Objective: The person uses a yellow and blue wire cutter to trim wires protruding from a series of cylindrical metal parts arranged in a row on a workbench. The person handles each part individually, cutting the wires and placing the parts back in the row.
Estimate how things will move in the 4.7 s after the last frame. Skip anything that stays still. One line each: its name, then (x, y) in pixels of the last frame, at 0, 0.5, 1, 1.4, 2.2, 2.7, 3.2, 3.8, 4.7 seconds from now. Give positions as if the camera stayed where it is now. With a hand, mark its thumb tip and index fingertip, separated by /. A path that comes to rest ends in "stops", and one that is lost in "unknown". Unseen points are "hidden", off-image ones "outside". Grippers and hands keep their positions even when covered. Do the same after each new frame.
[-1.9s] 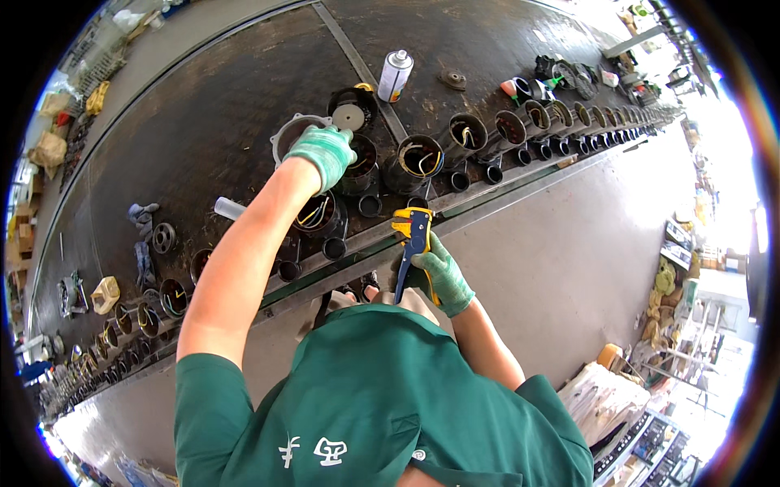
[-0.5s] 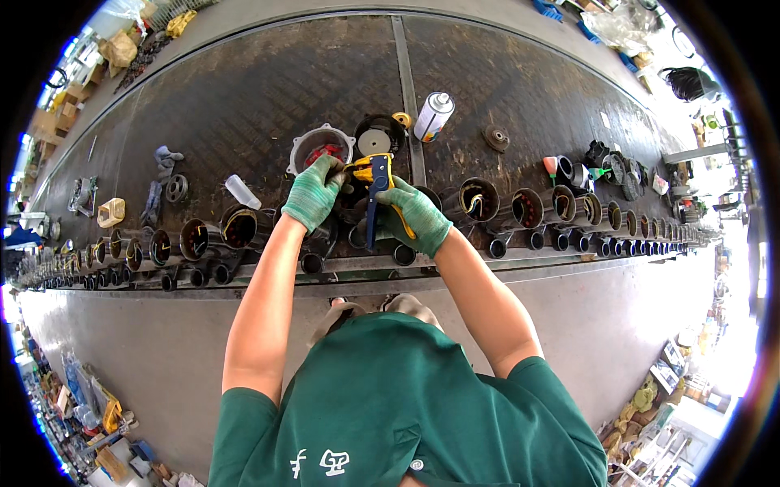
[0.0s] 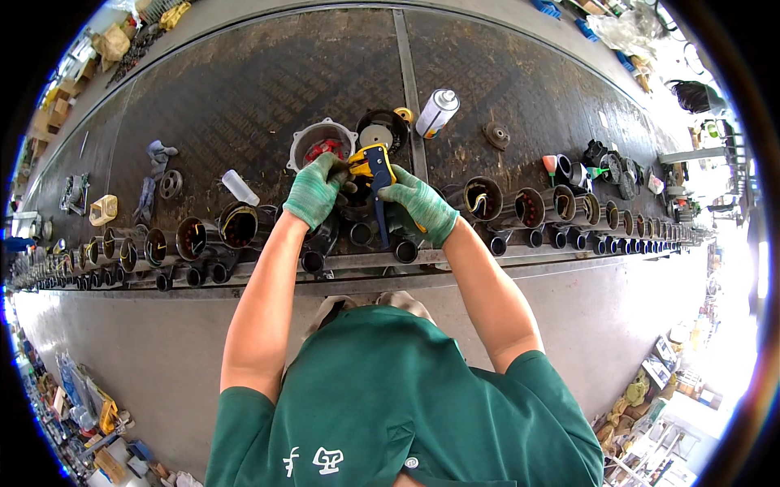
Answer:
yellow and blue wire cutter: (379, 172) (414, 159) (380, 176) (382, 172) (352, 145) (418, 146) (365, 146) (381, 144) (415, 125)
left hand: (345, 175)/(347, 170) (344, 171)/(347, 167) (347, 176)/(349, 171) (345, 178)/(349, 172) (347, 179)/(353, 172) (349, 174)/(352, 171) (347, 185)/(356, 164) (347, 179)/(350, 165) (384, 158)/(383, 150)
right hand: (381, 191)/(370, 171) (409, 179)/(401, 154) (385, 188)/(371, 185) (388, 186)/(378, 179) (371, 163)/(359, 123) (402, 169)/(404, 142) (359, 171)/(368, 151) (369, 171)/(363, 135) (402, 142)/(404, 120)

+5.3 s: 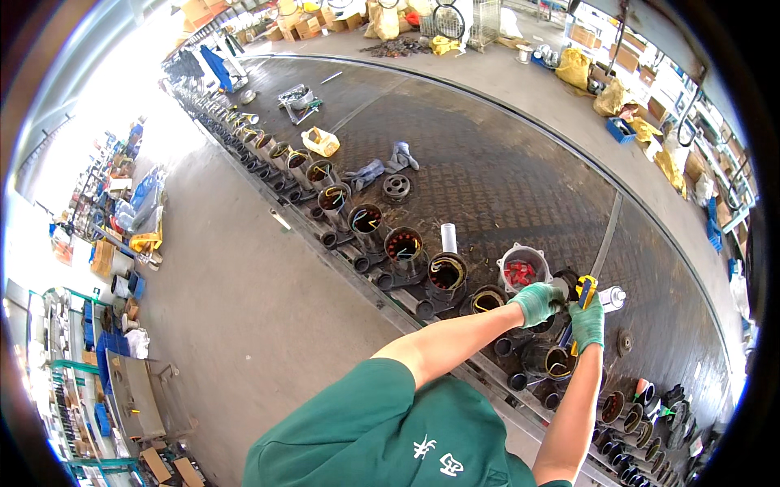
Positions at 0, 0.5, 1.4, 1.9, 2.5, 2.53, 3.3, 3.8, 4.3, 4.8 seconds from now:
yellow and blue wire cutter: (585, 295) (581, 336) (570, 322) (581, 332) (572, 355) (572, 355) (566, 330) (557, 300) (560, 296) (581, 335)
bunch of thin lead wires: hidden hidden (554, 303) (549, 301) (531, 311) (530, 311) (533, 287) (536, 283) (536, 280) (534, 310)
left hand: (556, 308)/(560, 302) (548, 306)/(550, 303) (550, 308)/(551, 300) (551, 304)/(552, 298) (522, 310)/(530, 303) (521, 311)/(529, 304) (532, 285)/(534, 282) (530, 286)/(534, 279) (529, 285)/(533, 279) (533, 297)/(540, 293)
right hand: (575, 302)/(581, 288) (579, 343)/(572, 336) (564, 327)/(563, 318) (576, 337)/(572, 330) (568, 360)/(566, 351) (567, 361)/(564, 351) (556, 341)/(559, 324) (549, 309)/(546, 299) (561, 305)/(557, 297) (571, 342)/(575, 327)

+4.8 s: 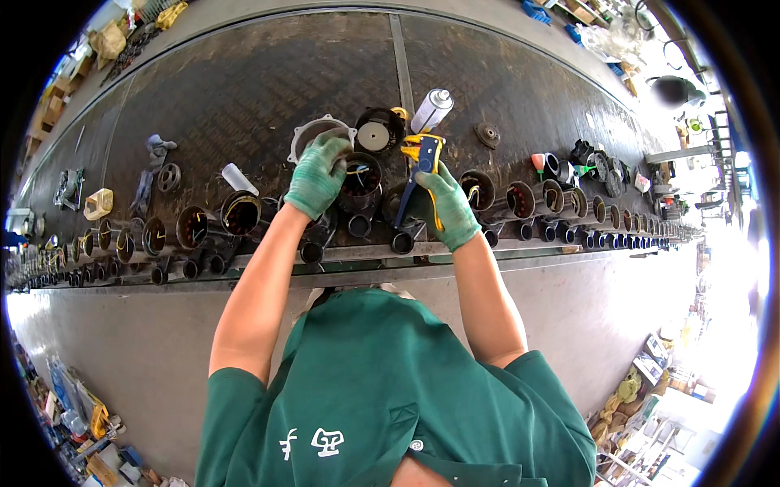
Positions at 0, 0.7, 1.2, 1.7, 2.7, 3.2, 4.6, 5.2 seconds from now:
yellow and blue wire cutter: (425, 159) (447, 203) (434, 204) (418, 172) (414, 147) (483, 187) (441, 229) (441, 235)
bunch of thin lead wires: (356, 173) (354, 153) (359, 149) (360, 148) (367, 153) hidden (352, 168) (352, 168)
bunch of thin lead wires: (415, 196) (415, 196) (415, 196) (415, 196) (415, 196) (415, 196) (422, 211) (426, 220)
left hand: (344, 162)/(349, 154) (359, 173)/(351, 149) (363, 152)/(355, 149) (357, 150)/(363, 149) (361, 156)/(367, 150) (376, 170)/(391, 148) (397, 214)/(398, 205) (411, 224)/(411, 216)
right hand: (418, 173)/(414, 156) (440, 220)/(437, 201) (429, 220)/(424, 202) (413, 192)/(406, 170) (413, 157)/(404, 149) (479, 200)/(469, 182) (438, 254)/(431, 223) (438, 258)/(434, 231)

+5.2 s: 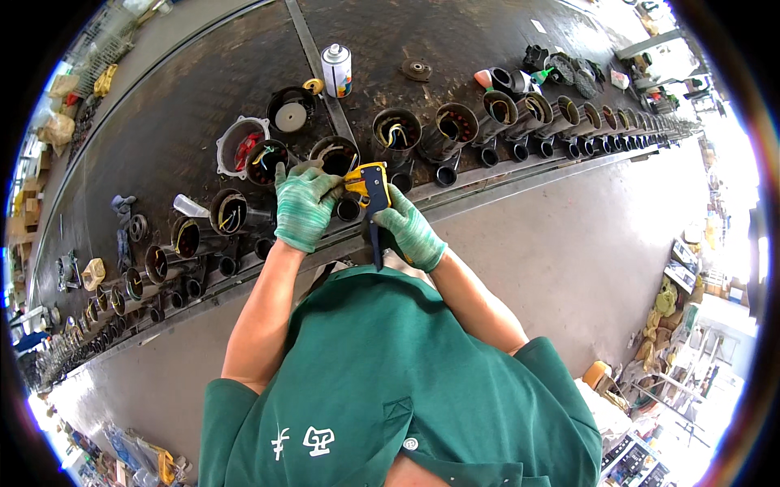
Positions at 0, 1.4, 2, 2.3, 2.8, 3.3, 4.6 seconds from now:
yellow and blue wire cutter: (374, 190) (380, 189) (381, 186) (411, 196) (405, 197) (382, 185) (335, 163)
left hand: (340, 189)/(339, 182) (342, 187)/(347, 175) (343, 187)/(346, 176) (350, 185)/(345, 172) (352, 178)/(348, 167) (344, 186)/(348, 172) (341, 169)/(337, 156)
right hand: (376, 216)/(368, 188) (377, 217)/(371, 184) (380, 211)/(372, 186) (404, 220)/(399, 188) (397, 223)/(393, 191) (380, 211)/(373, 180) (389, 196)/(372, 176)

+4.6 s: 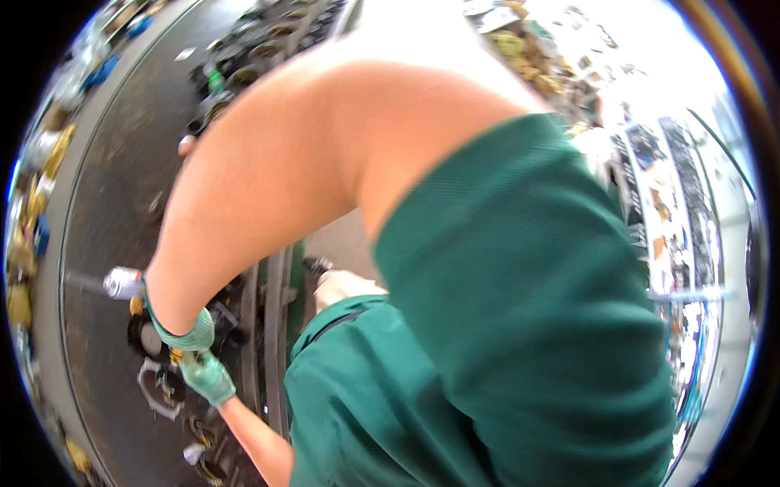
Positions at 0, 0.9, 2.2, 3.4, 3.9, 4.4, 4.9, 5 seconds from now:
yellow and blue wire cutter: (178, 354) (225, 218) (211, 268) (222, 254) (208, 259) (209, 267) stops
left hand: (197, 335)/(188, 331) (196, 294)/(182, 292) (198, 295)/(190, 284) stops
right hand: (218, 324)/(202, 323) (243, 224)/(223, 220) (220, 276)/(209, 278) (234, 267)/(221, 263) (221, 268)/(207, 267) (220, 276)/(207, 278) (221, 275)/(211, 275) (223, 273)/(213, 272)

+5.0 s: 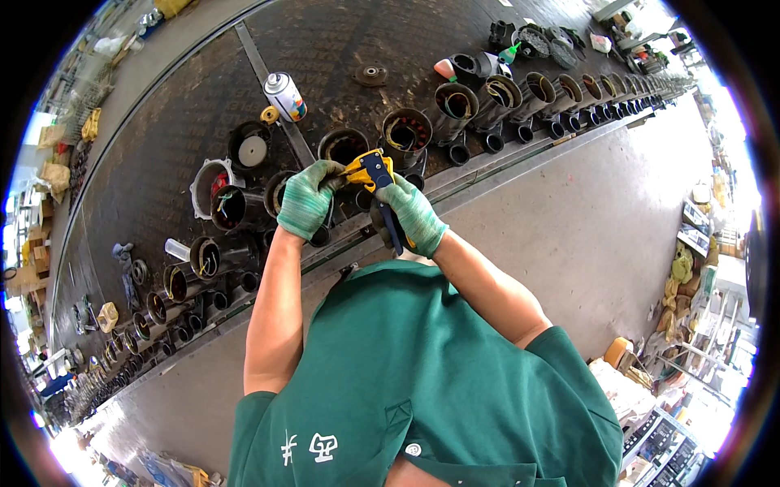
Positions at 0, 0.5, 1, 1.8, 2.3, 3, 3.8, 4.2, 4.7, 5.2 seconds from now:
yellow and blue wire cutter: (377, 177) (394, 181) (383, 175) (404, 189) (456, 184) (465, 171) (467, 141) (462, 157) (453, 153) (451, 156)
bunch of thin lead wires: (341, 174) (347, 167) (348, 170) (336, 172) (339, 166) (343, 158) stops
bunch of thin lead wires: (403, 133) (403, 133) (403, 133) (403, 133) (404, 139) (408, 138) (412, 136) (421, 141) (421, 144) (415, 149)
left hand: (339, 180)/(341, 169) (348, 180)/(344, 164) (341, 178)/(342, 169) (346, 182)/(345, 173) (390, 153)/(392, 135) (400, 149)/(402, 136) (411, 150)/(411, 140) (420, 152)/(420, 146) (417, 155)/(419, 149) (415, 160)/(416, 154)
right hand: (379, 196)/(370, 181) (394, 201)/(381, 179) (388, 195)/(371, 174) (404, 207)/(388, 193) (452, 205)/(439, 182) (471, 189)/(454, 173) (457, 168)/(455, 139) (458, 170)/(449, 155) (455, 167)/(440, 150) (458, 168)/(438, 160)

